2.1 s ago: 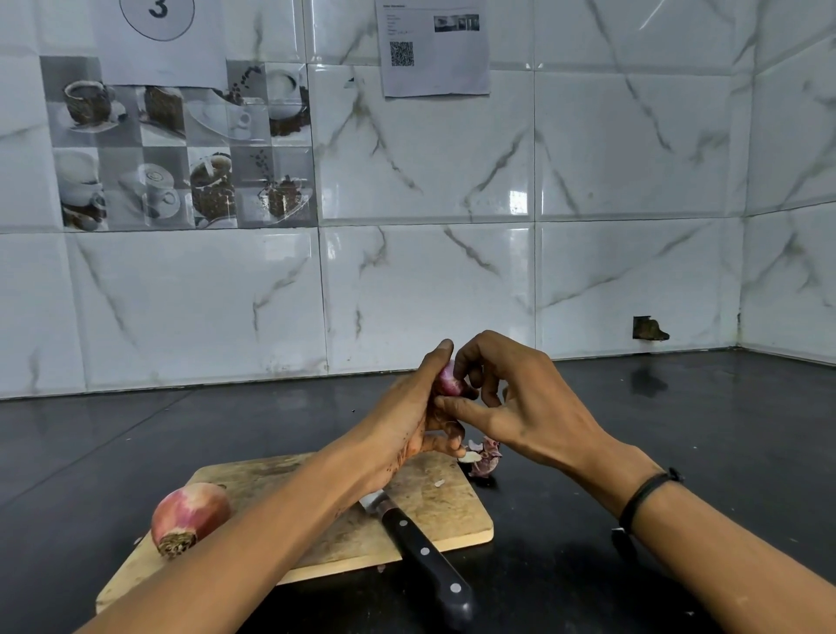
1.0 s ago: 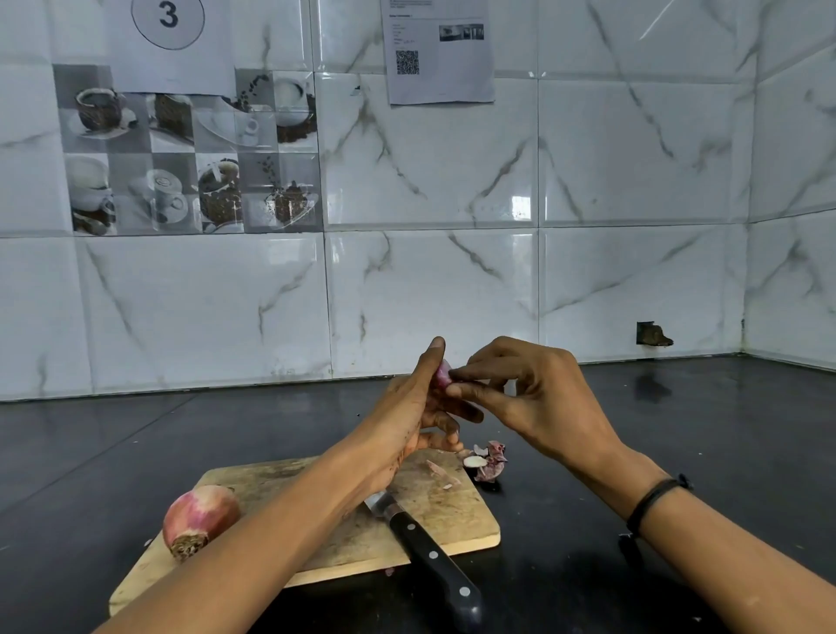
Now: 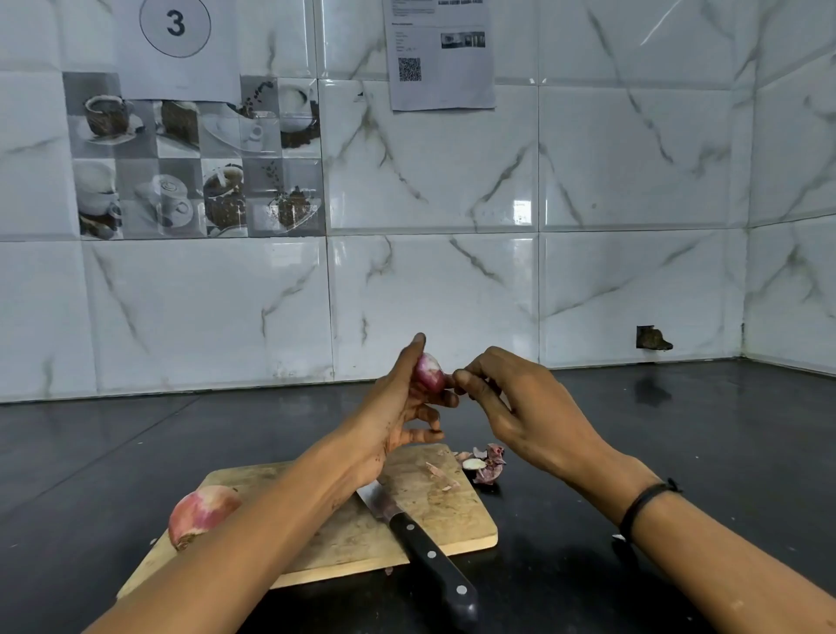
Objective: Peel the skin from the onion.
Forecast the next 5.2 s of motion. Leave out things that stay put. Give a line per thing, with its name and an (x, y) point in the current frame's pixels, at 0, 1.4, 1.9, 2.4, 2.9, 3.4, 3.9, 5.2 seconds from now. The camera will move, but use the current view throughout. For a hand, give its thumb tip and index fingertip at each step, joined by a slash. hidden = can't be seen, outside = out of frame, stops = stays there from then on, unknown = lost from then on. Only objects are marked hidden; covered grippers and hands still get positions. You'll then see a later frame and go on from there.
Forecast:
small red onion: (428, 374) (448, 370) (442, 372) stops
left hand: (426, 334)/(454, 386) (444, 343)/(476, 369) (446, 347)/(474, 370) (456, 352)/(470, 376) (447, 346)/(485, 363) (455, 351)/(479, 365) (455, 348)/(482, 365) (451, 352)/(476, 379)
right hand: (461, 376)/(464, 392) (468, 355)/(466, 357) (449, 385)/(466, 366) (447, 388)/(461, 381) (444, 380)/(459, 362) (453, 376)/(463, 365) (441, 381)/(454, 373) (442, 391)/(470, 374)

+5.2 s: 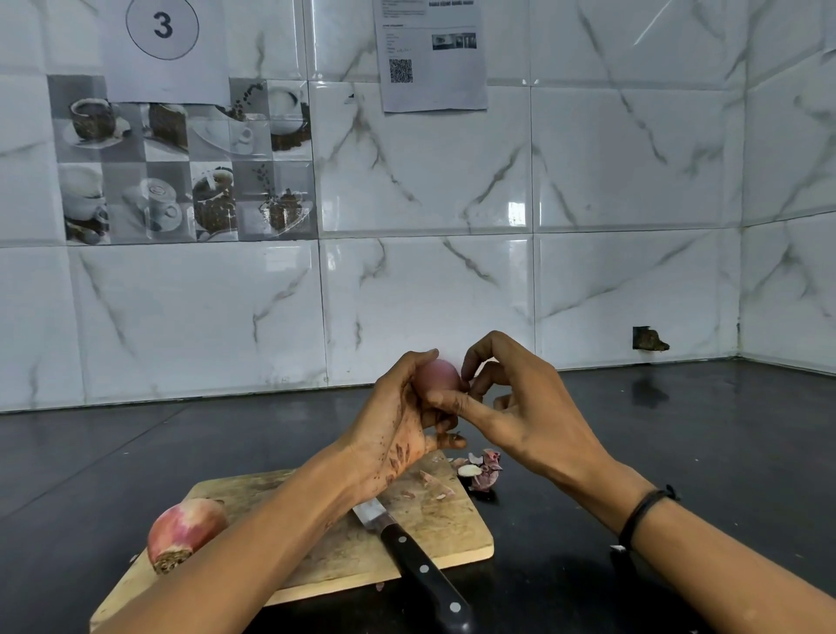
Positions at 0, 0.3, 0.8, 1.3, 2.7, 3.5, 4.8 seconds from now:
small red onion: (438, 380) (431, 377) (428, 376) (435, 376) (441, 375) (442, 368) (456, 378)
left hand: (444, 356)/(470, 383) (437, 351)/(465, 377) (433, 349)/(466, 380) (436, 350)/(462, 372) (440, 351)/(454, 367) (447, 364)/(450, 362) (463, 386)/(453, 367)
right hand: (435, 395)/(464, 378) (444, 385)/(452, 371) (462, 370)/(467, 375) (463, 369)/(473, 365) (468, 360)/(470, 359) (467, 358)/(460, 362) (485, 381)/(488, 405)

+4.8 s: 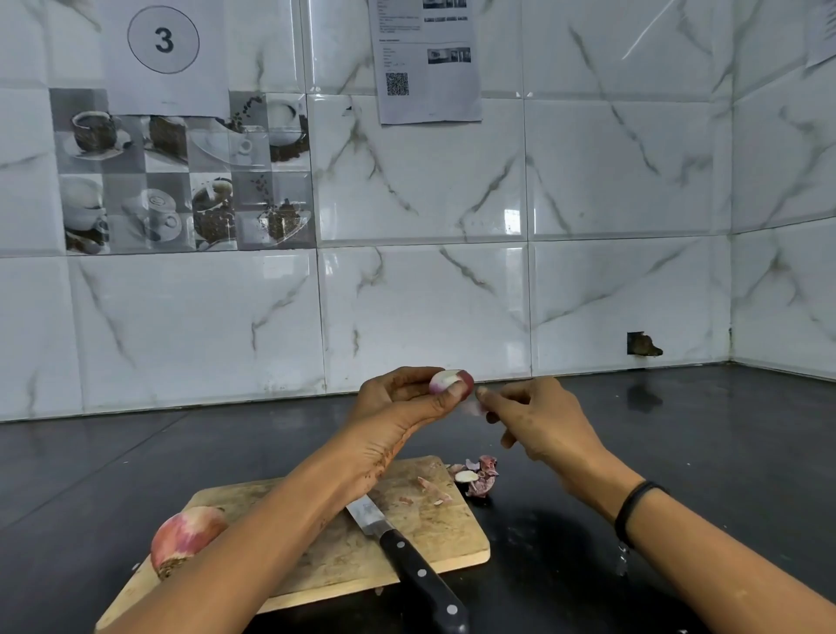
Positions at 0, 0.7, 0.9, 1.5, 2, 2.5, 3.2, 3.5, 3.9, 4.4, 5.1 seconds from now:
small red onion: (452, 386) (438, 392) (438, 391) (445, 382) (444, 381) (452, 386) (458, 400) (442, 402) (451, 410) (446, 423) (445, 415)
thin strip of onion skin: hidden hidden hidden hidden hidden (456, 363) (483, 439) (490, 456) stops
left hand: (459, 394)/(449, 375) (465, 419)/(423, 382) (460, 418)/(421, 385) (448, 374)/(461, 392) (439, 359)/(465, 393) (453, 391)/(465, 387) (472, 424)/(464, 382) (461, 423)/(454, 384) (471, 428)/(468, 396) (467, 444)/(471, 409) (467, 436)/(463, 393)
right hand: (481, 388)/(484, 412) (461, 376)/(452, 389) (466, 372)/(455, 385) (468, 370)/(464, 385) (464, 363)/(457, 358) (474, 359)/(465, 364) (491, 408)/(482, 421) (465, 376)/(456, 395) (470, 392)/(463, 405) (458, 422)/(435, 402) (458, 408)/(455, 395)

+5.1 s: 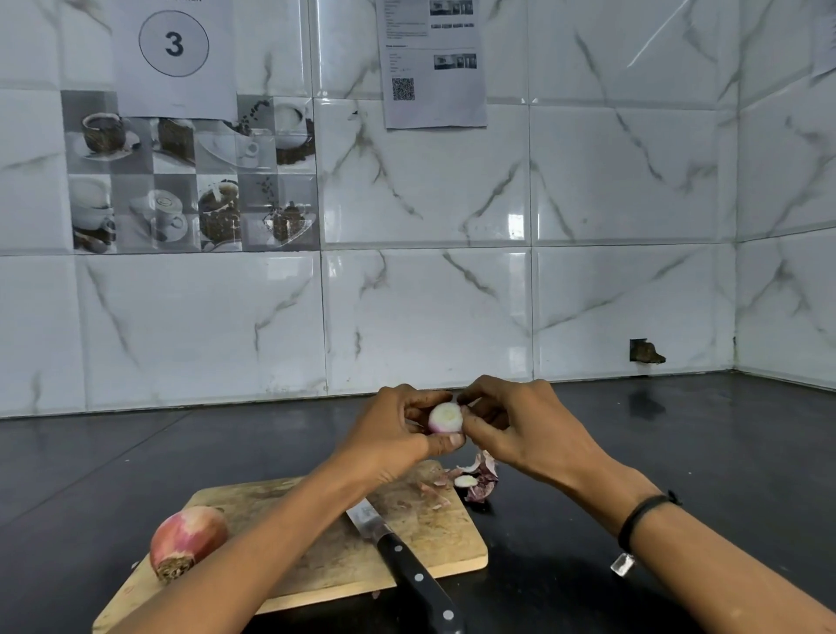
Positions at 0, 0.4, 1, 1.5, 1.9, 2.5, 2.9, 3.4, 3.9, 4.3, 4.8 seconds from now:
small red onion: (445, 420) (446, 426) (447, 397) (453, 394) (457, 397) (458, 397) (448, 391) (440, 389) (435, 389) (448, 398) (450, 403)
left hand: (467, 441)/(464, 398) (460, 450)/(467, 411) (453, 415)/(446, 382) (441, 384)/(457, 383) (444, 382)/(464, 389) (449, 377)/(469, 387) (445, 369)/(468, 390) (432, 366)/(452, 386) (425, 363)/(446, 389) (431, 378)/(458, 397) (436, 375)/(453, 390)
right hand: (459, 412)/(456, 400) (454, 428)/(456, 405) (473, 397)/(459, 394) (440, 418)/(465, 387) (436, 423)/(463, 392) (448, 412)/(468, 399) (441, 410)/(463, 406) (440, 407)/(444, 398) (459, 408)/(469, 394) (432, 427)/(453, 397) (436, 428)/(458, 409)

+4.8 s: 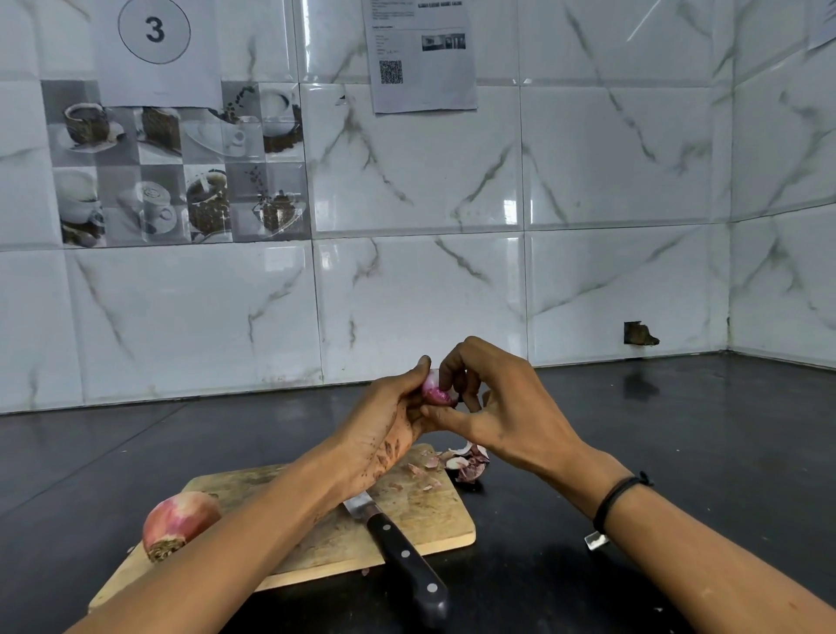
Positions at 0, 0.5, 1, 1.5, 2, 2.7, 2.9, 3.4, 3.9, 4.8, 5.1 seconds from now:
small red onion: (439, 387) (434, 382) (432, 386) (414, 377) (411, 378) (415, 383) (421, 381) (426, 383) stops
broad piece of onion skin: hidden hidden hidden (421, 399) (424, 409) (467, 442) (491, 452) stops
left hand: (425, 359)/(443, 374) (421, 350)/(455, 377) (430, 357)/(454, 387) (408, 341)/(430, 381) (402, 340)/(421, 385) (411, 345)/(426, 389) (415, 350)/(433, 380) (419, 355)/(452, 389) (424, 353)/(457, 380) stops
right hand: (424, 411)/(446, 392) (419, 408)/(435, 373) (436, 377)/(437, 378) (426, 400)/(434, 399) (431, 414)/(442, 412) (449, 412)/(458, 402) (437, 392)/(443, 374) (421, 397)/(439, 374) (429, 389)/(443, 379) (428, 389)/(441, 383) (423, 390)/(451, 365)

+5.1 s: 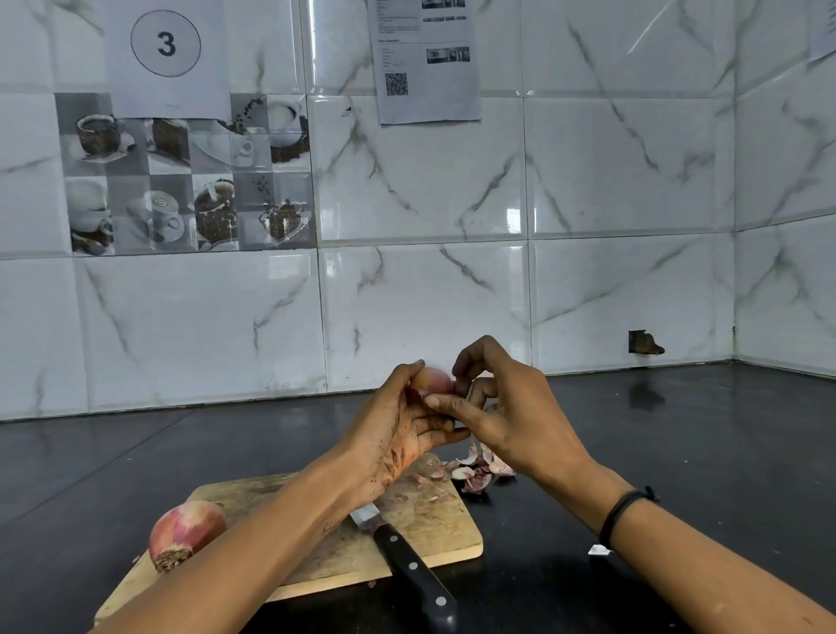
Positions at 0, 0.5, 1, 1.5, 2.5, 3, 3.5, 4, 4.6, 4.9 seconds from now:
small red onion: (432, 386) (432, 388) (426, 383) (419, 385) (417, 393) (418, 392) (431, 389) (419, 398) (422, 395) (407, 403)
left hand: (429, 365)/(456, 389) (438, 361)/(457, 384) (425, 355)/(450, 387) (418, 357)/(451, 393) (413, 363)/(449, 406) (417, 368)/(449, 401) (441, 364)/(455, 388) (425, 348)/(435, 420) (421, 344)/(451, 398) (412, 353)/(434, 399)
right hand: (429, 399)/(457, 374) (431, 397)/(446, 383) (434, 396)/(442, 379) (436, 400)/(436, 393) (454, 397)/(455, 392) (470, 400)/(465, 394) (465, 387)/(462, 379) (429, 405)/(421, 366) (409, 411)/(442, 395) (401, 421)/(436, 407)

